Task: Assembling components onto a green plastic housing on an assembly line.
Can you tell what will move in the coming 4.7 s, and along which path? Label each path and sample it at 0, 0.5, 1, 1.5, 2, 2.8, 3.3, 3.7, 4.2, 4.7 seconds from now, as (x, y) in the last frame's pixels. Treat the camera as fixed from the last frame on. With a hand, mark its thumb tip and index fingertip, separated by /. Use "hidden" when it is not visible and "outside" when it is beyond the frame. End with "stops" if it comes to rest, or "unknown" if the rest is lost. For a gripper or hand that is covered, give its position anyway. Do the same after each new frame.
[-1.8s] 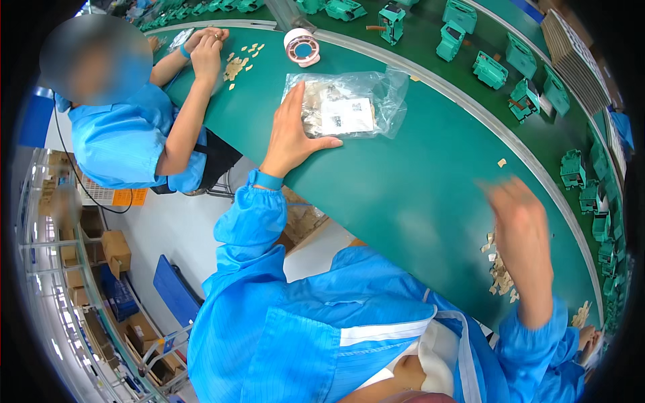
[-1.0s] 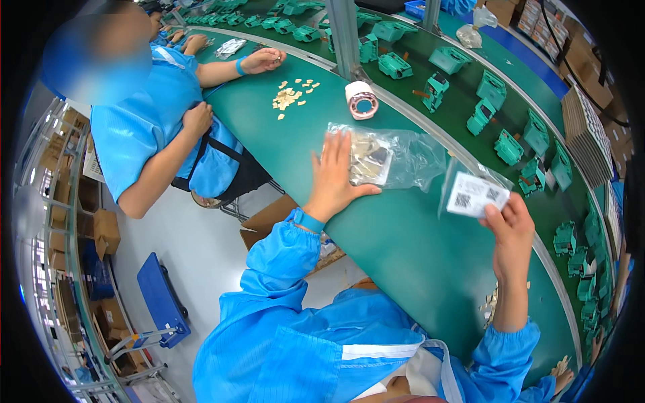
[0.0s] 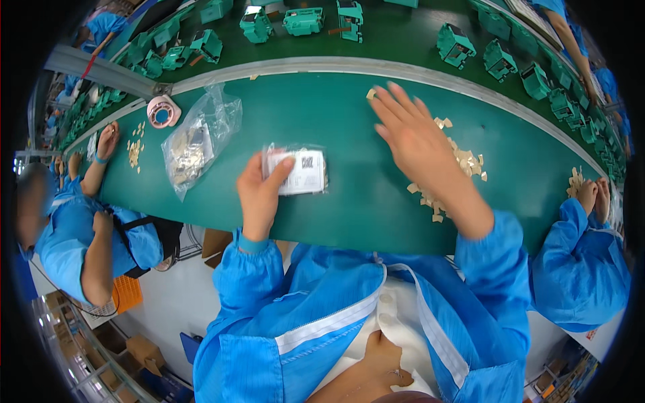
small zip bag with white QR label: (298, 171) (283, 148) stops
pile of beige paper scraps: (459, 166) (459, 166) (459, 166) (459, 166) (430, 163) (412, 171) (407, 160) (360, 169) (361, 167) (336, 174)
open cardboard box: (218, 247) (218, 247) (255, 229) (265, 236) (296, 228) (279, 249) (283, 254) (272, 255) (281, 251) (277, 251)
left hand: (288, 157)/(280, 149) (260, 246)/(253, 248) (278, 240)/(285, 238) (288, 245)/(293, 241) (305, 213)/(316, 212) (304, 250)/(314, 249) (318, 249)/(328, 254) (317, 249)/(326, 255) (316, 248)/(327, 250) (315, 247)/(325, 248)
right hand: (389, 126)/(386, 98) (511, 189)/(516, 156) (518, 194)/(531, 177) (492, 178)/(505, 157) (421, 188)/(455, 171) (473, 207)/(495, 179) (404, 193)/(433, 166) (302, 245)/(342, 209) (476, 128)/(471, 104) (341, 184)/(354, 150)

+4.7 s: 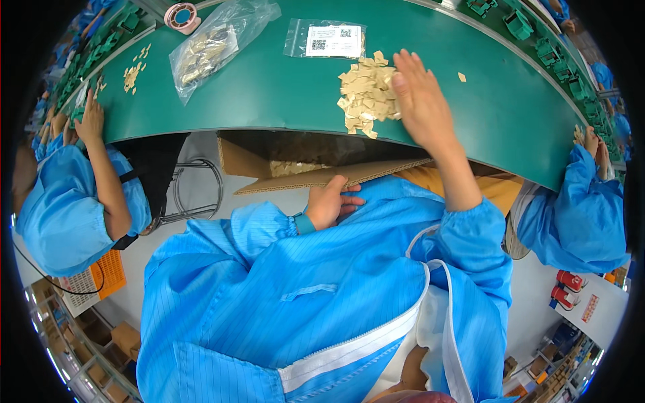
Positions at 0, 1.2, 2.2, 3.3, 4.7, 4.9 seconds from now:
small zip bag with white QR label: (329, 39) (329, 39) (329, 39) (329, 39) (412, 39) (410, 42)
pile of beige paper scraps: (370, 93) (332, 108) (286, 172) hidden hidden hidden
open cardboard box: (307, 161) (299, 159) (290, 164) (259, 192) (230, 151) (230, 151)
left hand: (342, 174)/(351, 180) (341, 175)/(353, 182) (328, 177)/(337, 182) (279, 209)/(284, 203) (441, 50)/(437, 42) (448, 57)/(447, 47)
right hand: (393, 78)/(399, 57) (366, 83)/(378, 50) (420, 101)/(418, 68) (361, 26)/(375, 15) (441, 42)/(441, 45) (451, 43)/(445, 47)

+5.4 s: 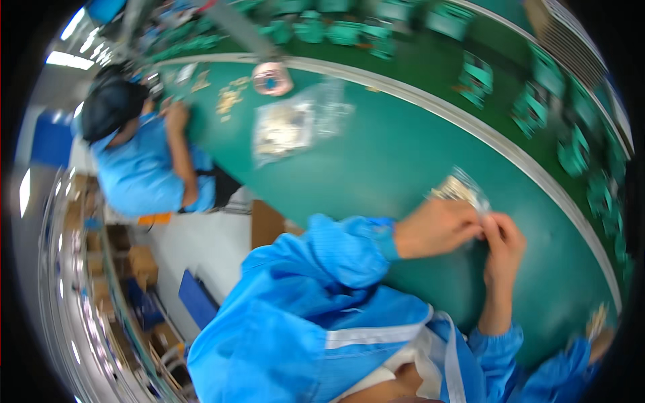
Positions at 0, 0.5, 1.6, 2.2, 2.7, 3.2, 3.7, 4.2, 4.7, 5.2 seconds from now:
small zip bag with white QR label: (461, 192) (464, 188) (444, 178) (458, 192) (456, 197) (446, 207) (456, 193) (465, 201) (465, 194) (459, 174)
bunch of black and beige adhesive pads: (453, 189) (456, 185) (433, 174) (447, 186) (439, 190) (446, 185) (453, 180) (465, 195) (458, 200) (447, 209)
left hand: (477, 231)/(474, 226) (474, 219)/(469, 214) (467, 217)/(463, 210) (455, 189)/(451, 141) (457, 175)/(463, 162) (473, 196)/(493, 173) (450, 177)/(451, 173) (465, 197)/(467, 193) (467, 186)/(467, 179) (463, 171)/(461, 165)
right hand: (486, 217)/(482, 218) (481, 223)/(479, 221) (480, 220)/(483, 220) (486, 211)/(485, 204) (483, 206)/(481, 200) (464, 206)/(465, 195) (475, 207)/(473, 197) (489, 213)/(491, 193) (498, 215)/(503, 192) (507, 207)/(507, 188)

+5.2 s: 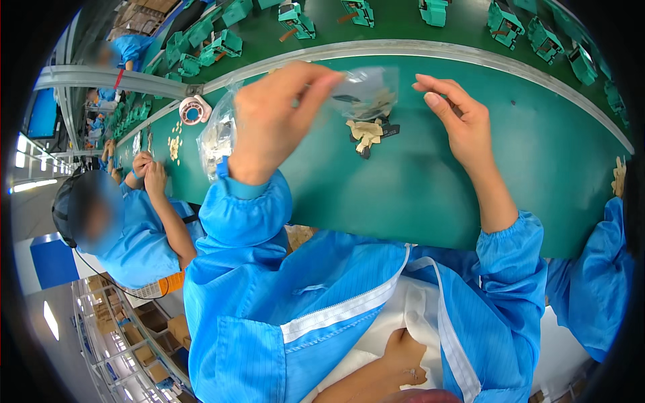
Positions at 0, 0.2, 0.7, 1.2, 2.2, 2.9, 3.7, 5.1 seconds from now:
small zip bag with white QR label: (365, 93) (355, 92) (356, 85) (405, 96) (231, 248) hidden hidden hidden
single black adhesive pad with beige backing: (346, 99) (333, 99) (331, 92) (386, 102) (417, 108) (404, 122) (400, 126) (414, 141)
left hand: (333, 80)/(327, 77) (321, 79)/(315, 75) (304, 74)/(309, 82) (368, 95)/(368, 92) (236, 248)/(239, 244) (264, 242)/(258, 231) (387, 135)/(385, 122) (396, 135)/(407, 121)
right hand: (428, 93)/(418, 77) (423, 96)/(413, 83) (404, 116)/(394, 109) (410, 111)/(403, 90) (421, 115)/(415, 105) (414, 128)/(408, 115) (405, 126)/(404, 121) (416, 143)/(414, 145)

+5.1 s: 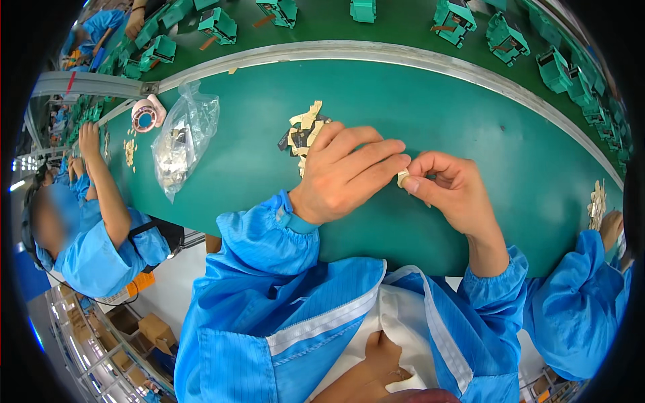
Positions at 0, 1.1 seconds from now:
right hand: (406, 182)/(402, 181) (413, 174)/(417, 167)

